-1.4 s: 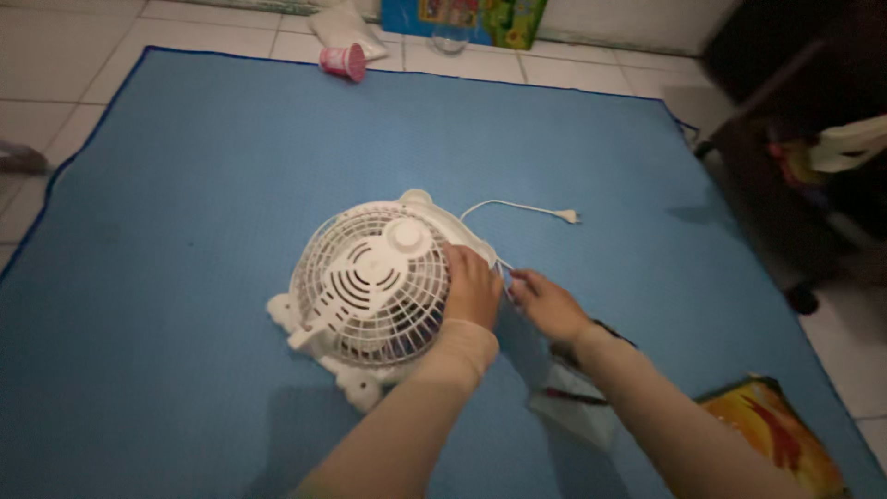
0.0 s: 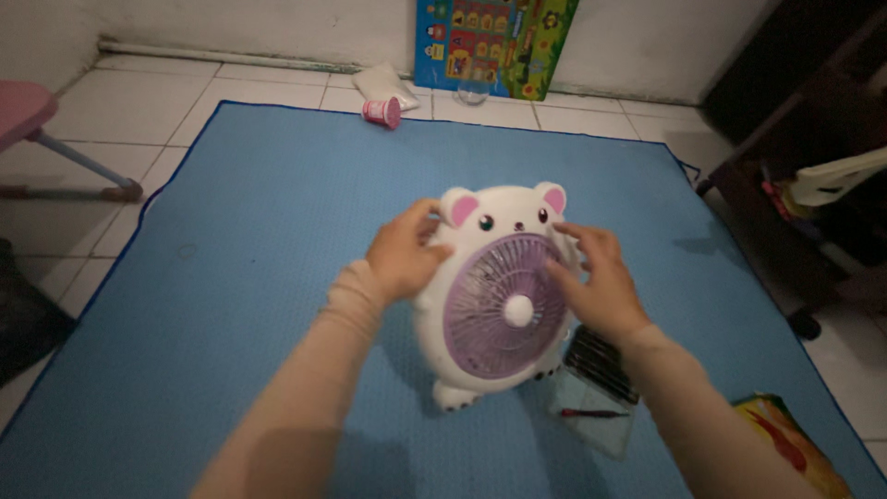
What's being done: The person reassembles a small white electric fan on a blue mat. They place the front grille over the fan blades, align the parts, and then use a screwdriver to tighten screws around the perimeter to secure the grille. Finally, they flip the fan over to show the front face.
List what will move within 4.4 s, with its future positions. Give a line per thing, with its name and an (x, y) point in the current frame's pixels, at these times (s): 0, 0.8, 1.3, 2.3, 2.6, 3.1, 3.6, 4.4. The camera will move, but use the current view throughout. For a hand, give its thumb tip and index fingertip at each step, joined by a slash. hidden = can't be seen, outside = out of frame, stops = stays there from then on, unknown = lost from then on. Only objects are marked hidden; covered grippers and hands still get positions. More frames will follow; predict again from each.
white bear-shaped electric fan: (499, 294) (460, 263) (479, 250) (466, 250) (466, 254) (469, 254) (461, 280) (475, 306)
left hand: (449, 249)/(447, 214) (402, 223)/(393, 155) (443, 217)/(421, 148) (419, 229)/(399, 158) (415, 231)/(405, 162) (421, 233)/(413, 159) (413, 268)/(406, 199) (479, 271)/(475, 212)
right hand: (549, 265)/(559, 223) (506, 273)/(557, 220) (491, 296)/(490, 247) (471, 287)/(458, 266) (462, 295)/(462, 270) (473, 278)/(477, 245) (472, 246)/(490, 186) (489, 259)/(510, 200)

